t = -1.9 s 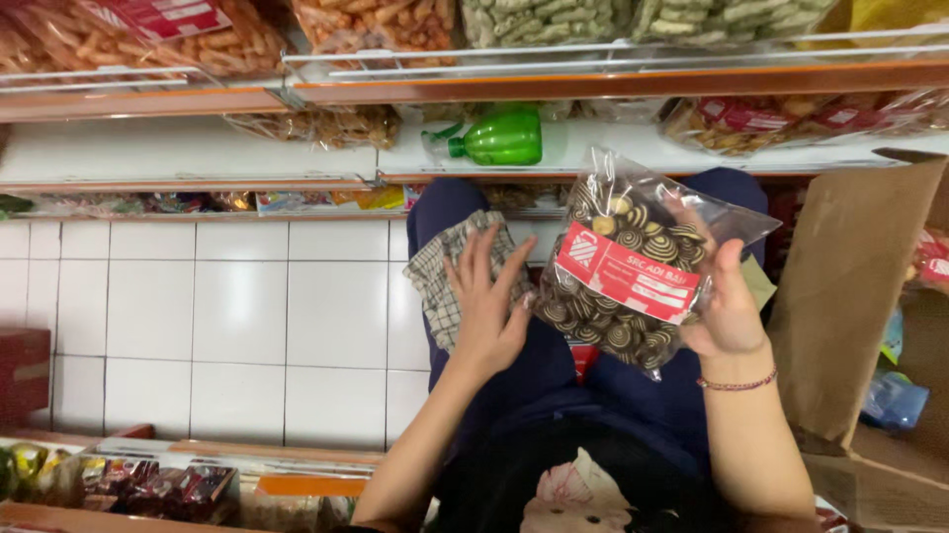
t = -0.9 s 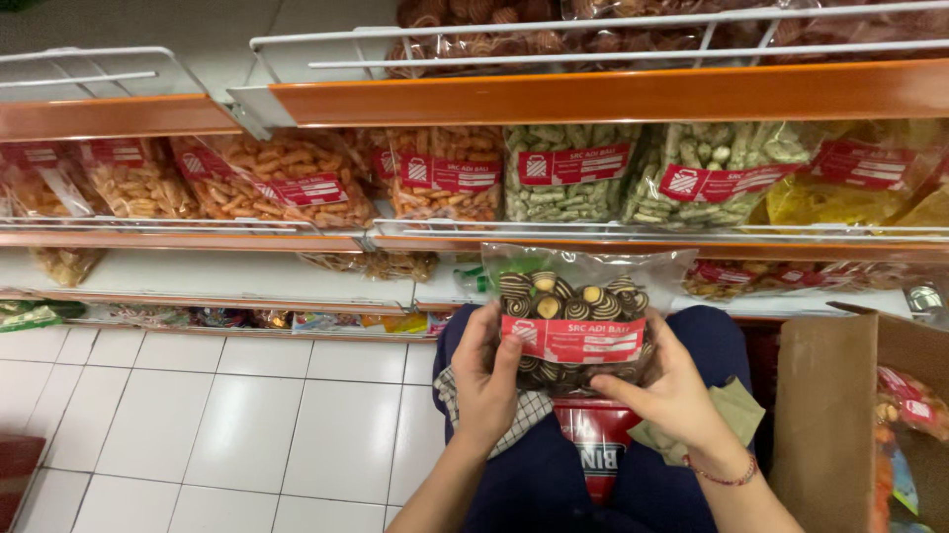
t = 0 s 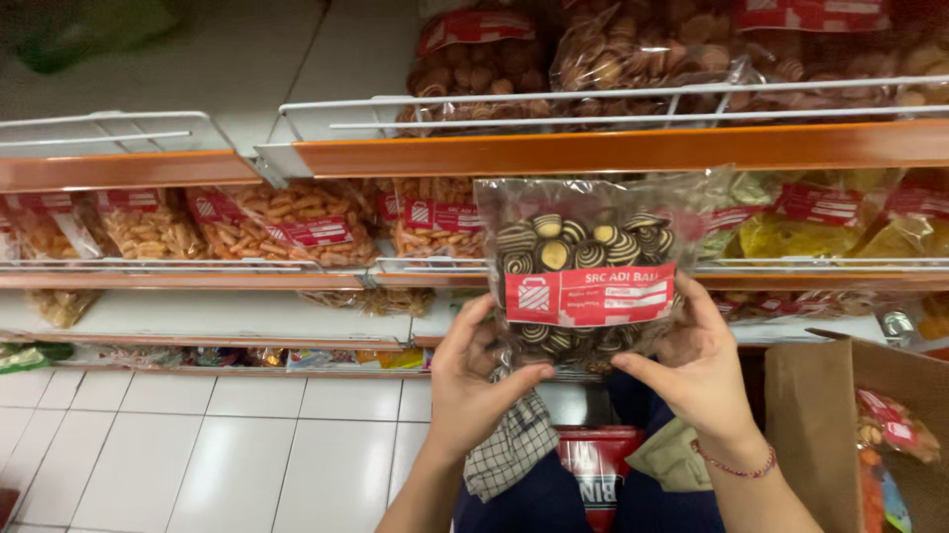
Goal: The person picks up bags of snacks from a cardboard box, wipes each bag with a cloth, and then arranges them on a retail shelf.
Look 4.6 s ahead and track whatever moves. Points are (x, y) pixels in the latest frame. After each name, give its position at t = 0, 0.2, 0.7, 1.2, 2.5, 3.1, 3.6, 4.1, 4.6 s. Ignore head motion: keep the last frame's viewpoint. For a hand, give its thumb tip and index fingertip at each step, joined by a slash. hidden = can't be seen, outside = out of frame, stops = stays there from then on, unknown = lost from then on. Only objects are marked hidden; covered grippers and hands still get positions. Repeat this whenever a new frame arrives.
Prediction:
bag of dark striped spiral snacks: (589, 281) (636, 275) (600, 145) (454, 86) (453, 53) (458, 60) (458, 60) hidden hidden
left hand: (549, 368)/(507, 288) (579, 343)/(539, 275) (543, 265)/(492, 206) (402, 185)/(351, 128) (387, 104)/(370, 79) (458, 166)/(439, 129) (736, 328)/(753, 297) (895, 488)/(918, 472) (819, 530)/(819, 522)
right hand: (620, 360)/(657, 272) (660, 339)/(705, 269) (636, 250)/(701, 193) (501, 168)/(527, 78) (499, 79)/(494, 72) (521, 126)/(520, 101) (785, 320)/(802, 300) (926, 526)/(942, 517) outside

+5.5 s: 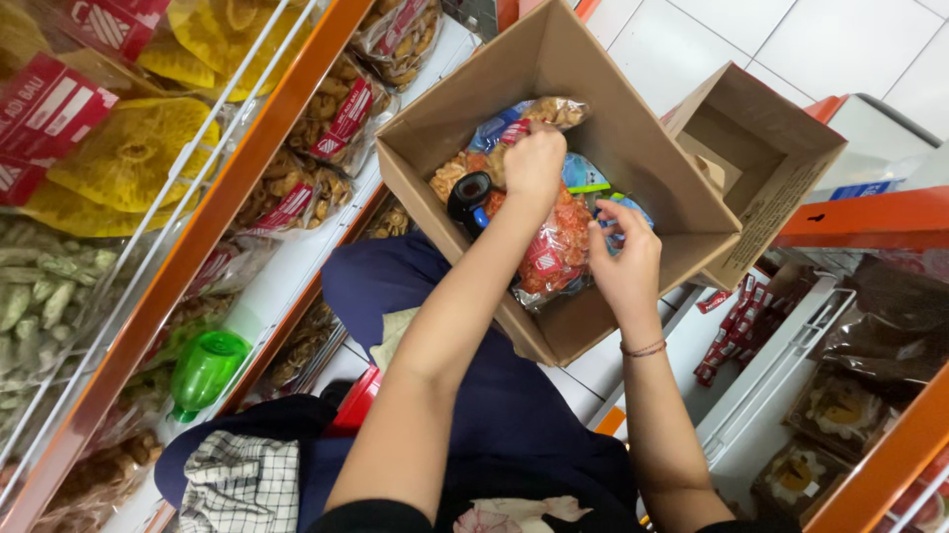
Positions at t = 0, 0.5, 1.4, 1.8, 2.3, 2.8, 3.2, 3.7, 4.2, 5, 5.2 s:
bag of tan round snacks: (531, 126) (573, 215) (536, 312) (523, 401) (501, 352) (488, 336) (420, 380) (405, 308) (287, 414) (40, 510) (176, 339)
left hand: (543, 139)/(541, 140) (593, 244)/(593, 220) (557, 294)/(538, 225) (553, 393)/(525, 330) (501, 344)/(479, 310) (497, 276)/(480, 253) (453, 274)/(449, 270) (432, 360)/(347, 264) (228, 459)/(126, 381) (60, 525)/outside (161, 520)/outside
right hand: (594, 225)/(600, 205) (618, 222)/(589, 212) (590, 286)/(605, 227) (586, 409)/(604, 317) (528, 377)/(552, 292) (503, 359)/(509, 285) (493, 359)/(494, 276) (470, 302)/(474, 230) (429, 367)/(406, 312) (304, 392)/(264, 317) (275, 334)/(253, 266)

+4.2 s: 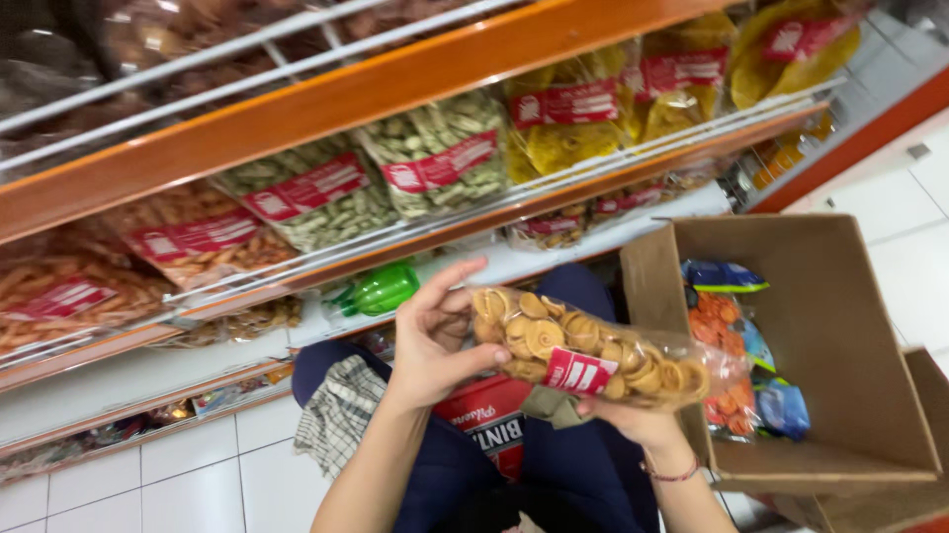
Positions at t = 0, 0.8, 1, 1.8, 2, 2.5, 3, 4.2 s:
bag of tan round snacks: (593, 355) (507, 301) (557, 256) outside outside outside outside outside
left hand: (511, 356)/(484, 257) (469, 318)/(438, 231) (499, 363)/(423, 217) (394, 102)/(309, 10) (380, 74)/outside (365, 50)/(346, 10) (370, 21)/outside (529, 170)/(517, 94)
right hand: (583, 400)/(592, 347) (528, 349)/(534, 278) (554, 295)/(560, 241) outside outside (465, 14)/outside outside (581, 159)/(588, 104)

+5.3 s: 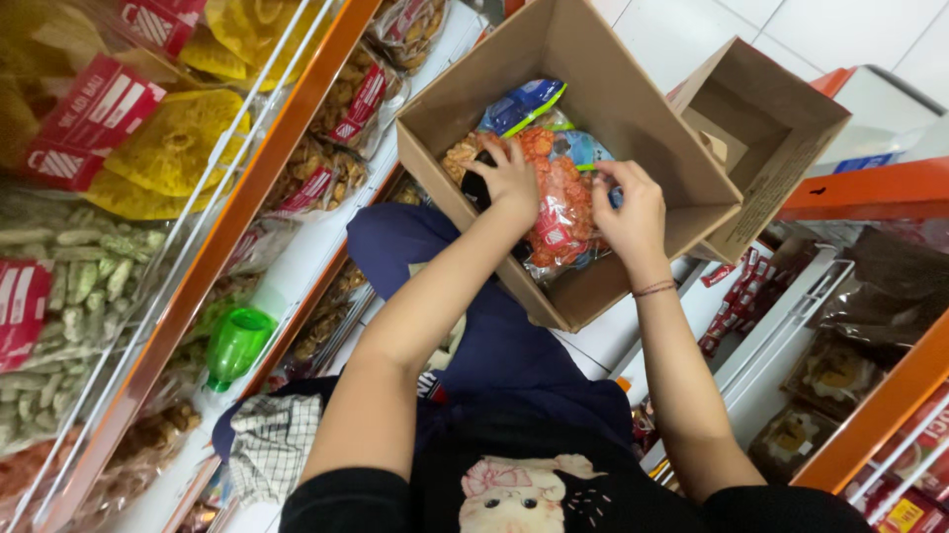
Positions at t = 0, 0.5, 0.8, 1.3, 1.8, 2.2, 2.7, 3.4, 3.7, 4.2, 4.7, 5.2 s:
bag of orange stick snacks: (463, 157) (463, 157) (463, 157) (463, 157) (463, 157) (463, 157) (485, 171) (503, 165) (505, 166) (516, 171) (515, 162) outside
black handheld barcode scanner: (477, 184) (509, 191) (546, 227) (543, 235) (539, 238) (537, 239) (538, 241) (539, 248) (537, 244) hidden hidden hidden
left hand: (532, 183)/(521, 161) (523, 186)/(521, 176) (588, 233)/(586, 221) (579, 248)/(574, 242) (569, 246)/(562, 228) (570, 244)/(564, 223) (573, 248)/(573, 224) (571, 246)/(570, 230) (570, 242)/(564, 225) (568, 236)/(560, 217) (588, 212)/(582, 202) (466, 239)/(489, 192)
right hand: (600, 180)/(598, 166) (604, 191)/(601, 175) (564, 174)/(564, 152) (494, 191)/(497, 190) (496, 175)/(498, 173) (501, 203)/(478, 171) (506, 200)/(479, 175) (545, 195)/(515, 181) (540, 169)/(526, 163) (530, 157)/(526, 154) (607, 135)/(608, 133) (503, 382)/(482, 376)

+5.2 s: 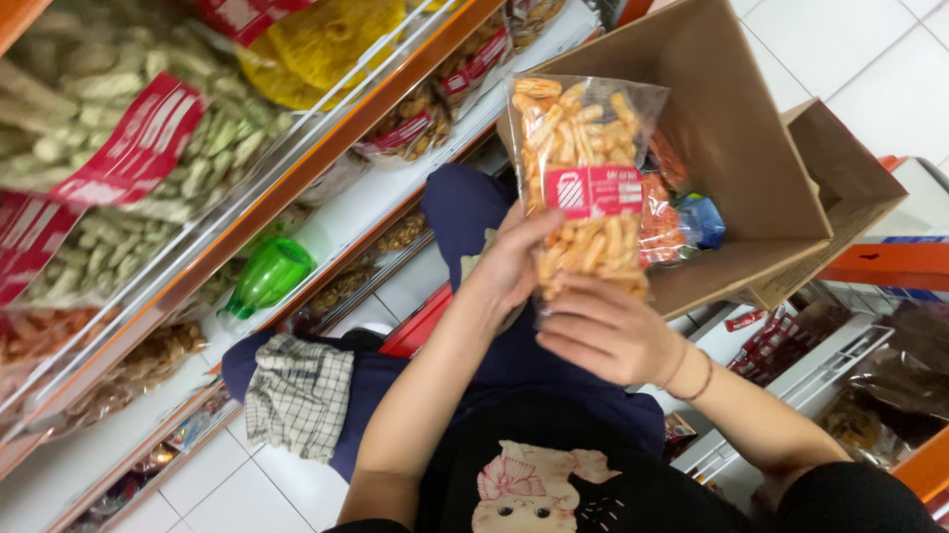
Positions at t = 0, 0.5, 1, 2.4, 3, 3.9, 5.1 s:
bag of orange stick snacks: (584, 190) (458, 261) (473, 296) (315, 321) (327, 385) (257, 336) (313, 280)
olive green cloth: (482, 269) hidden hidden (319, 340) (178, 423) (295, 382) (255, 418)
left hand: (555, 206)/(574, 173) (436, 281)/(424, 225) (404, 307)/(387, 256) (387, 368)/(358, 327) (269, 412)/(215, 405) (388, 396)/(359, 374) (345, 411)/(326, 393)
right hand: (561, 347)/(546, 334) (490, 333)/(478, 244) (510, 264)/(495, 240) (390, 295)/(366, 276) (313, 329)/(294, 327) (242, 273)/(216, 258) (318, 246)/(301, 246)

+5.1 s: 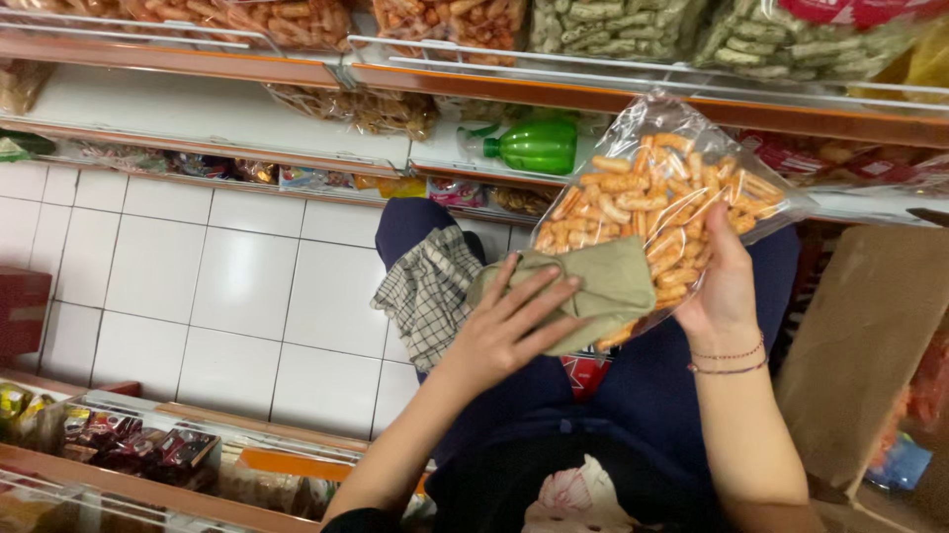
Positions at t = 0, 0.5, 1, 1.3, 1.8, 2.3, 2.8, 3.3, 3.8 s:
bag of orange stick snacks: (652, 215) (654, 268) (690, 262) (770, 241) outside (773, 315) (599, 270) (640, 213) (574, 260)
checkered cloth: (430, 293) (430, 293) (430, 293) (430, 293) (430, 293) (430, 293) (515, 229) (541, 279) (501, 333)
olive green cloth: (581, 293) (623, 207) (677, 184) (724, 318) (754, 277) (752, 297) (749, 316) stops
left hand: (558, 333)/(586, 314) (653, 307)/(654, 237) (690, 278)/(713, 215) (694, 388)/(744, 364) (741, 342)/(757, 302) (566, 322)/(566, 257) (522, 294)/(490, 238) (569, 358)/(576, 302) (522, 371)/(526, 280)
right hand: (719, 206)/(677, 181) (676, 271)/(627, 235) (742, 259)/(685, 233) (895, 266)/(826, 214) outside (933, 321)/(856, 255) (639, 261)/(615, 238) (730, 216)/(672, 176) (630, 246)/(614, 187)

